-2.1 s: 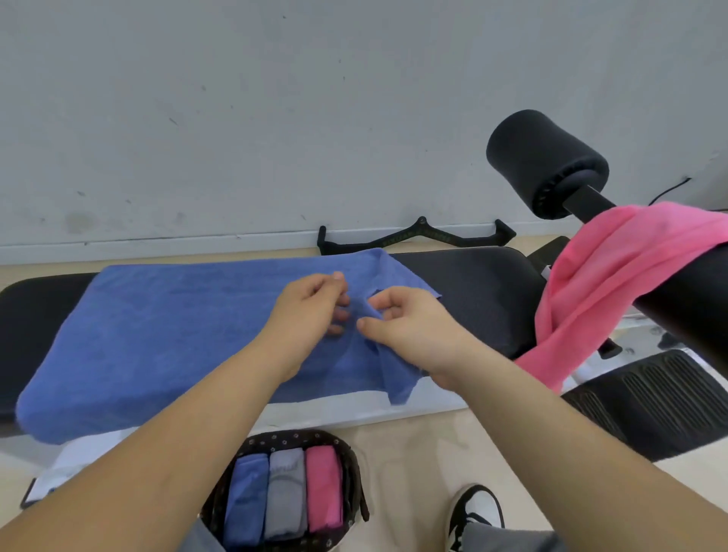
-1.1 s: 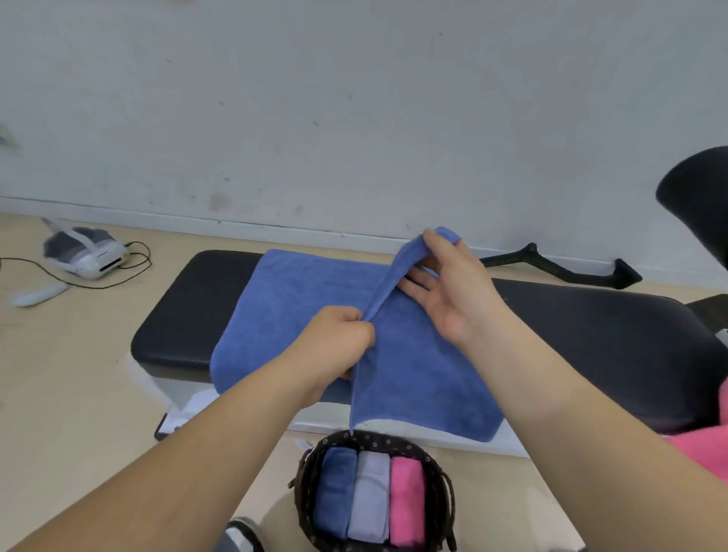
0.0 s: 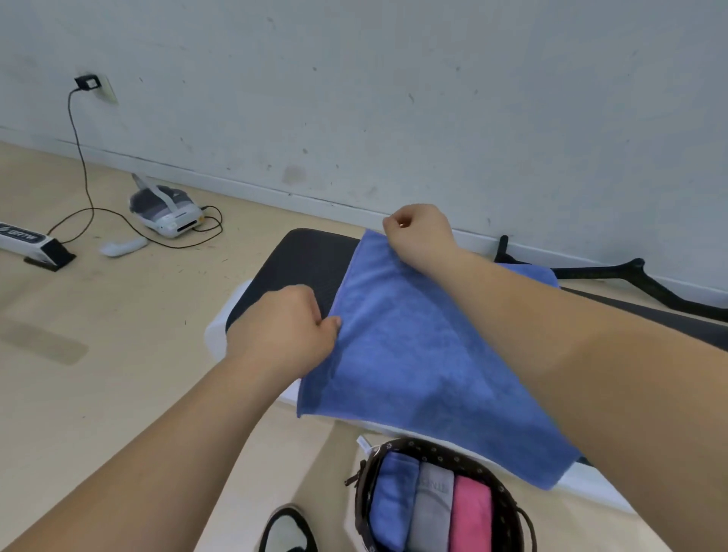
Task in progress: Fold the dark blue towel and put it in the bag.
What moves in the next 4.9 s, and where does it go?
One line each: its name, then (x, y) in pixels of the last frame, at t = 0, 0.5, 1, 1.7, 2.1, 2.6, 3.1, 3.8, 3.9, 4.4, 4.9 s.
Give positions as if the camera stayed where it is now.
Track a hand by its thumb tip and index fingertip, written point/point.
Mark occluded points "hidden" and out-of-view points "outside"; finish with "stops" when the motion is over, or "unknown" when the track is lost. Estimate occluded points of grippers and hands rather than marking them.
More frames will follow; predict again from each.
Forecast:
dark blue towel: (427, 359) (449, 338) (591, 375) (610, 386) (621, 424) (568, 439) (566, 443) (534, 449) (536, 448) (568, 419) (563, 370)
left hand: (327, 313)/(307, 327) (466, 349)/(449, 349) (624, 415)/(632, 410) (512, 366)/(496, 364) (474, 366)/(491, 371) (468, 370)/(470, 375) (486, 362)/(459, 374) (444, 384)/(428, 378) (448, 384)/(434, 364) (461, 294)/(462, 316) (490, 265)/(489, 249)
right hand: (390, 221)/(392, 239) (542, 268)/(552, 279) outside (544, 277)/(548, 266) (537, 338)/(525, 309) (603, 378)/(623, 379) (677, 409)/(682, 396) (641, 396)/(651, 391) (649, 393)/(648, 378) outside/(717, 367) (670, 296)/(665, 281)

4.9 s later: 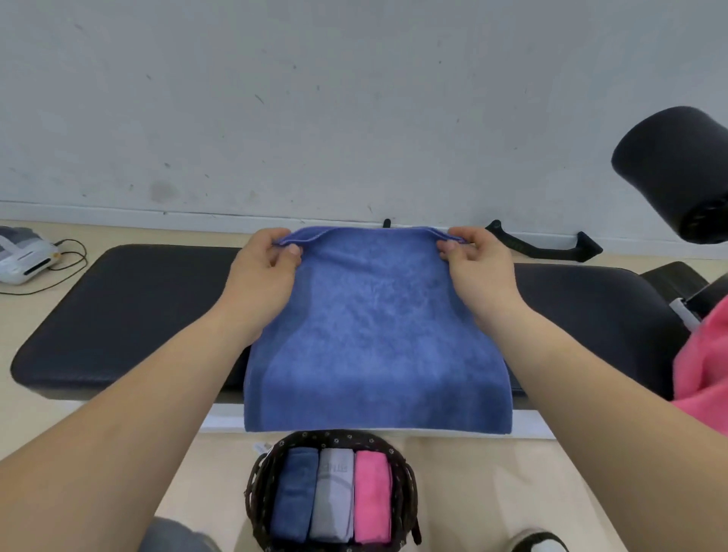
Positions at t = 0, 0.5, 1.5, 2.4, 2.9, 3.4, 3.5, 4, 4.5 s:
dark blue towel: (378, 328) (373, 327) (373, 334) (371, 334) (372, 368) (372, 338) (370, 339) (362, 341) (357, 335)
left hand: (291, 246)/(293, 231) (342, 417)/(327, 383) (308, 430)/(307, 354) (248, 378)/(261, 387) (241, 350)/(260, 356) (266, 296)/(278, 292) (269, 298)/(277, 281) (278, 305)/(262, 308) (278, 281)/(278, 302)
right hand: (450, 245)/(447, 233) (366, 396)/(364, 331) (370, 403)/(363, 332) (495, 397)/(465, 407) (490, 338)/(496, 354) (460, 296)/(459, 293) (462, 292)/(456, 292) (380, 341)/(381, 301) (374, 344)/(365, 306)

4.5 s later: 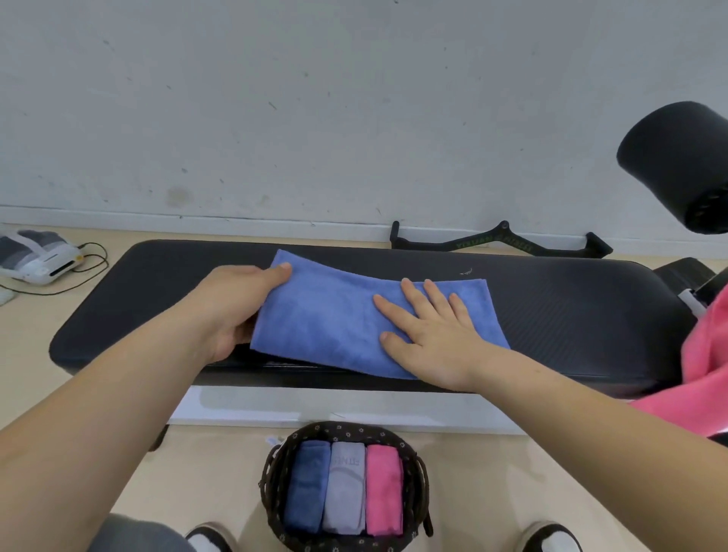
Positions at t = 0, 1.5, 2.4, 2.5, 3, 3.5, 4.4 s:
dark blue towel: (370, 321) (441, 322) (455, 319) (457, 325) (407, 412) (373, 488) (307, 458)
left hand: (295, 268)/(294, 289) (427, 306)/(418, 315) (454, 312)/(456, 329) (461, 313)/(460, 330) (433, 398)/(423, 384) (390, 473)/(396, 470) (317, 511)/(319, 448)
right hand: (386, 330)/(376, 295) (445, 330)/(446, 287) (479, 314)/(464, 314) (472, 289)/(463, 307) (428, 366)/(433, 398) (375, 488)/(377, 493) (319, 506)/(309, 488)

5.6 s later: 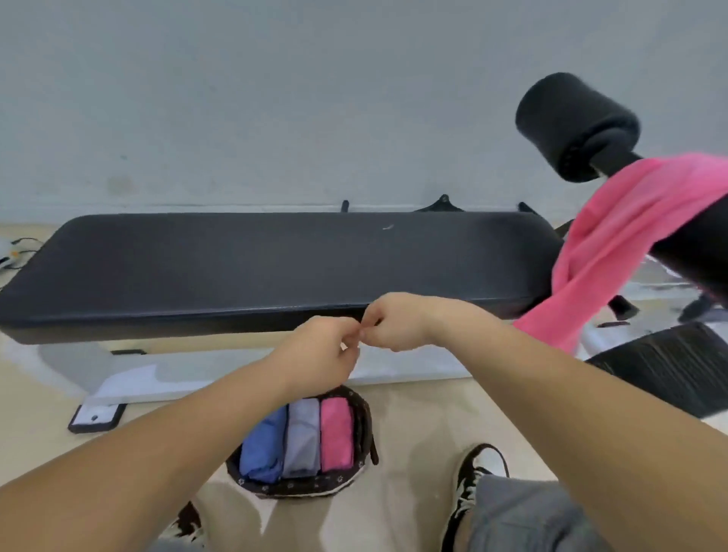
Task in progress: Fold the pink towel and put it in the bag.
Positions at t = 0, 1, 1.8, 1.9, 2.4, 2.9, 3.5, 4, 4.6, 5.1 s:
pink towel: (609, 233) (602, 275) (334, 337) (332, 329) (309, 313) (305, 293) (306, 327) (320, 290) (319, 274) (334, 265)
left hand: (348, 345)/(354, 351) (609, 252)/(587, 260) (342, 291)/(337, 289) (336, 298)/(335, 292) (310, 296)/(303, 278) (288, 227)/(275, 240) (211, 305)/(209, 295) (181, 230)/(170, 247) (197, 215)/(173, 204) (187, 234)/(183, 245)
right hand: (359, 334)/(369, 343) (622, 187)/(611, 166) (336, 313)/(327, 293) (334, 311)/(328, 289) (322, 277)/(317, 281) (335, 286)/(337, 267) (497, 266)/(475, 273) (470, 220)/(455, 203) (445, 197)/(462, 176) (256, 267)/(267, 238)

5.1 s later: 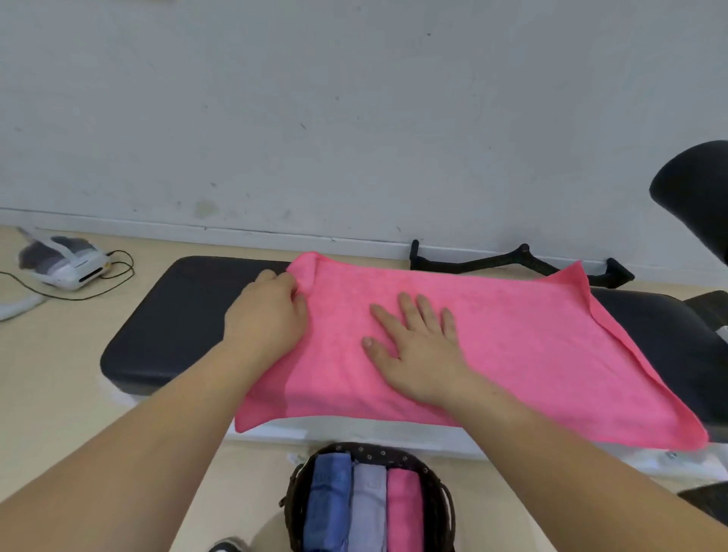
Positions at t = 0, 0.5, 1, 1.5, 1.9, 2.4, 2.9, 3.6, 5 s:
pink towel: (455, 347) (425, 346) (411, 346) (436, 316) (510, 351) (449, 341) (403, 324) (401, 350) (418, 372)
left hand: (296, 291)/(290, 303) (319, 300)/(314, 278) (447, 336)/(444, 330) (619, 296)/(591, 303) (645, 278)/(655, 288) (460, 247)/(474, 247) (315, 240)/(319, 248) (326, 318)/(310, 307) (335, 358)/(310, 360)
right hand: (366, 338)/(373, 301) (436, 310)/(452, 292) (604, 328)/(624, 334) (608, 360)/(633, 364) (658, 388)/(668, 387) (498, 336)/(535, 353) (317, 340)/(339, 358) (452, 328)/(468, 335) (432, 281)/(438, 294)

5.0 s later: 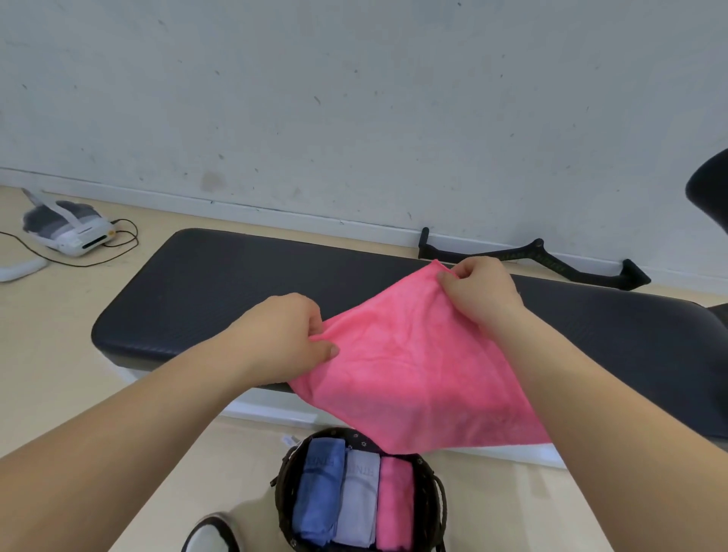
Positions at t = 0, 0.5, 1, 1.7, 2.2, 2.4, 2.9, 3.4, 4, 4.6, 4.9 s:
pink towel: (421, 364) (416, 369) (413, 370) (459, 390) (435, 355) (435, 358) (448, 343) (449, 340) (449, 341) (452, 358) (448, 365)
left hand: (335, 345)/(308, 344) (311, 345)/(295, 345) (306, 344)/(293, 346) (370, 331)/(365, 332) (353, 287)/(361, 294) (354, 256)/(370, 258) (388, 298)/(394, 282) (350, 403)/(373, 397) (368, 408)/(375, 376) (322, 365)/(316, 383) (322, 326)/(338, 335)
right hand: (442, 270)/(447, 284) (456, 288)/(444, 276) (429, 270)/(437, 283) (589, 326)/(571, 308) (544, 312)/(535, 310) (545, 291)/(532, 275) (497, 288)/(484, 274) (432, 450)/(469, 418) (472, 417)/(476, 402) (597, 423)/(605, 423) (572, 364)/(600, 366)

